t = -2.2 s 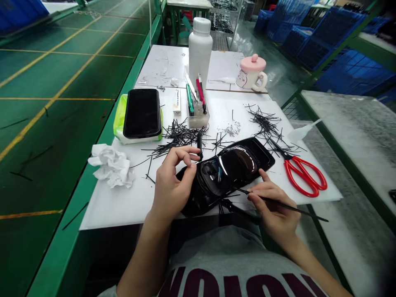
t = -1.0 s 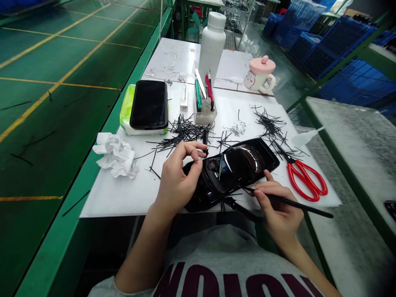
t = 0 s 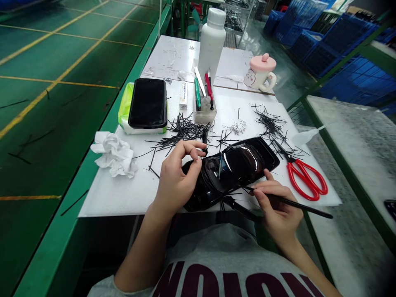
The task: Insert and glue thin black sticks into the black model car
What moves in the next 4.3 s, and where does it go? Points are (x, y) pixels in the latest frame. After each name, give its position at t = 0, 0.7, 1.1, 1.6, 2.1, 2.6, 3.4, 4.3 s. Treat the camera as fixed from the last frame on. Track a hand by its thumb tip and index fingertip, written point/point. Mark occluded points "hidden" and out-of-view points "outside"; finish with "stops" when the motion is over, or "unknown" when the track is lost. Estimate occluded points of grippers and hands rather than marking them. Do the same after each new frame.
black tweezers: (286, 201) (287, 199) (288, 201) (288, 200) (284, 189) (309, 191) (289, 192) (289, 190)
right hand: (254, 192)/(258, 194) (253, 191)/(256, 193) (255, 192)/(258, 194) (255, 191)/(257, 193) (250, 184)/(251, 190) (267, 184)/(271, 189) (256, 186)/(258, 191) (256, 185)/(258, 189)

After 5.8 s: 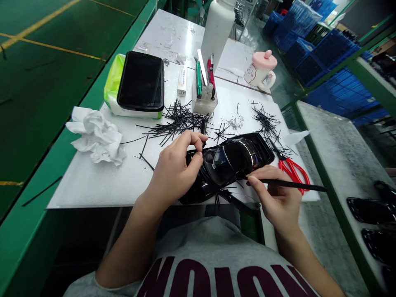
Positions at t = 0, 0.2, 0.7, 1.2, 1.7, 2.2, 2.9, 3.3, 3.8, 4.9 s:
black tweezers: (283, 183) (284, 186) (283, 184) (285, 183) (283, 182) (285, 182) (343, 179) (278, 169) stops
thin metal glue pin: hidden hidden hidden hidden hidden hidden hidden hidden (214, 75) (262, 173)
right hand: (250, 179)/(251, 182) (250, 181)/(250, 184) (249, 179)/(250, 184) (251, 178)/(251, 182) (250, 179)/(252, 183) (251, 177)/(253, 182) (304, 173)/(301, 182) (261, 134)/(265, 139) (218, 60)/(227, 67) (281, 168)/(275, 176)

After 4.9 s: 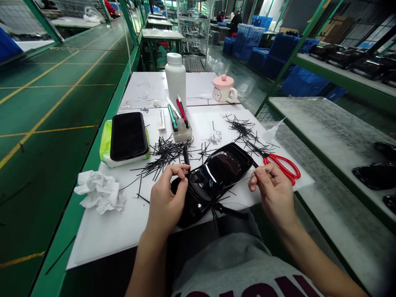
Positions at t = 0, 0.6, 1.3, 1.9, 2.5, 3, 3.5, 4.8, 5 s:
black model car: (213, 180) (215, 179) (213, 179) (217, 177) (220, 200) (234, 210) (214, 173) (225, 166) (223, 167)
black tweezers: (255, 164) (255, 164) (255, 164) (255, 164) (255, 164) (255, 164) (255, 164) (239, 180) (239, 172)
thin metal glue pin: (246, 178) (245, 184) (187, 108) hidden hidden hidden hidden hidden hidden
left hand: (184, 178)/(183, 181) (189, 180)/(187, 182) (214, 212)/(207, 175) (201, 200)/(199, 171) (183, 213)/(168, 183) unknown
right hand: (257, 169)/(258, 177) (255, 179)/(257, 188) (186, 100)/(194, 108) (224, 194)/(221, 196) (238, 224)/(225, 215) (255, 226)/(245, 194) (245, 157)/(239, 157) (220, 176)/(218, 180) (219, 172)/(222, 177)

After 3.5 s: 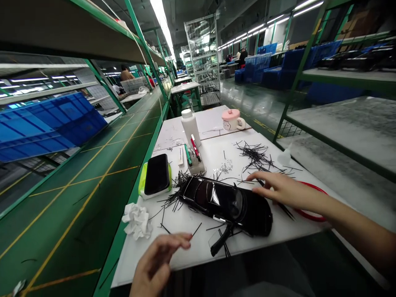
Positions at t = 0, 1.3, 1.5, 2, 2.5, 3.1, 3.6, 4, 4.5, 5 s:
black model car: (226, 204) (232, 198) (230, 199) (226, 199) (228, 201) (225, 199) (224, 200) (227, 202) stops
black tweezers: (282, 206) (241, 216) (241, 206) (230, 198) (243, 220) (244, 205) (235, 197) (249, 197) (270, 203) (240, 215)
left hand: (171, 247)/(176, 238) (210, 210)/(200, 187) (210, 210)/(198, 187) (210, 213)/(198, 188) (210, 213)/(199, 189) (210, 214)/(199, 189) (209, 214)/(198, 189) (210, 215)/(214, 201) (212, 216)/(209, 208) (208, 224)/(206, 218)
right hand: (254, 187)/(251, 185) (224, 208)/(224, 213) (223, 205)/(226, 210) (220, 205)/(221, 205) (225, 215)/(223, 218) (225, 206)/(226, 209) (220, 206)/(223, 209) (230, 210)/(233, 213) (245, 211)/(247, 208) (225, 212)/(229, 217)

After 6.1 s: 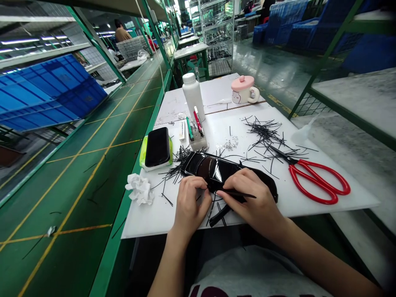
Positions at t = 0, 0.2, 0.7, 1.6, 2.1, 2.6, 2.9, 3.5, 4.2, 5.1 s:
black tweezers: (235, 194) (239, 191) (265, 181) (276, 179) (271, 167) stops
thin black stick: hidden (209, 192) (208, 196) (204, 212) (208, 201) (204, 206) (202, 209) hidden hidden hidden
thin metal glue pin: hidden hidden hidden hidden hidden hidden hidden (213, 144) (238, 182) (239, 187)
left hand: (205, 189)/(207, 191) (206, 190)/(208, 192) (207, 190)/(209, 195) (207, 195)/(203, 204) (213, 187)/(204, 198) unknown
right hand: (223, 190)/(227, 197) (224, 189)/(228, 197) (242, 183)/(249, 185) (284, 176)/(267, 168) unknown

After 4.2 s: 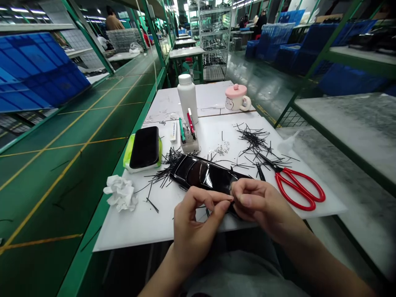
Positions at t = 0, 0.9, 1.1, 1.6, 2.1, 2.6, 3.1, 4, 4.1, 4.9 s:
thin metal glue pin: (231, 190) (231, 195) (230, 195) (233, 201) (232, 203) (230, 204) (232, 205) (230, 210) (230, 209) hidden
left hand: (224, 203)/(213, 214) (226, 205)/(217, 220) (226, 206)/(217, 221) (226, 206)/(214, 221) (228, 208)/(214, 225) (226, 207)/(213, 225) (221, 205)/(213, 219) (198, 192)/(196, 201) (200, 193)/(196, 201) (201, 194)/(202, 200)
right hand: (236, 197)/(237, 202) (233, 199)/(234, 204) (233, 198)/(234, 204) (230, 205)/(234, 201) (231, 203)/(233, 206) (239, 207)/(233, 213) (242, 210)/(234, 217) (240, 210)/(238, 220) (239, 211)/(238, 220) (241, 208)/(238, 216)

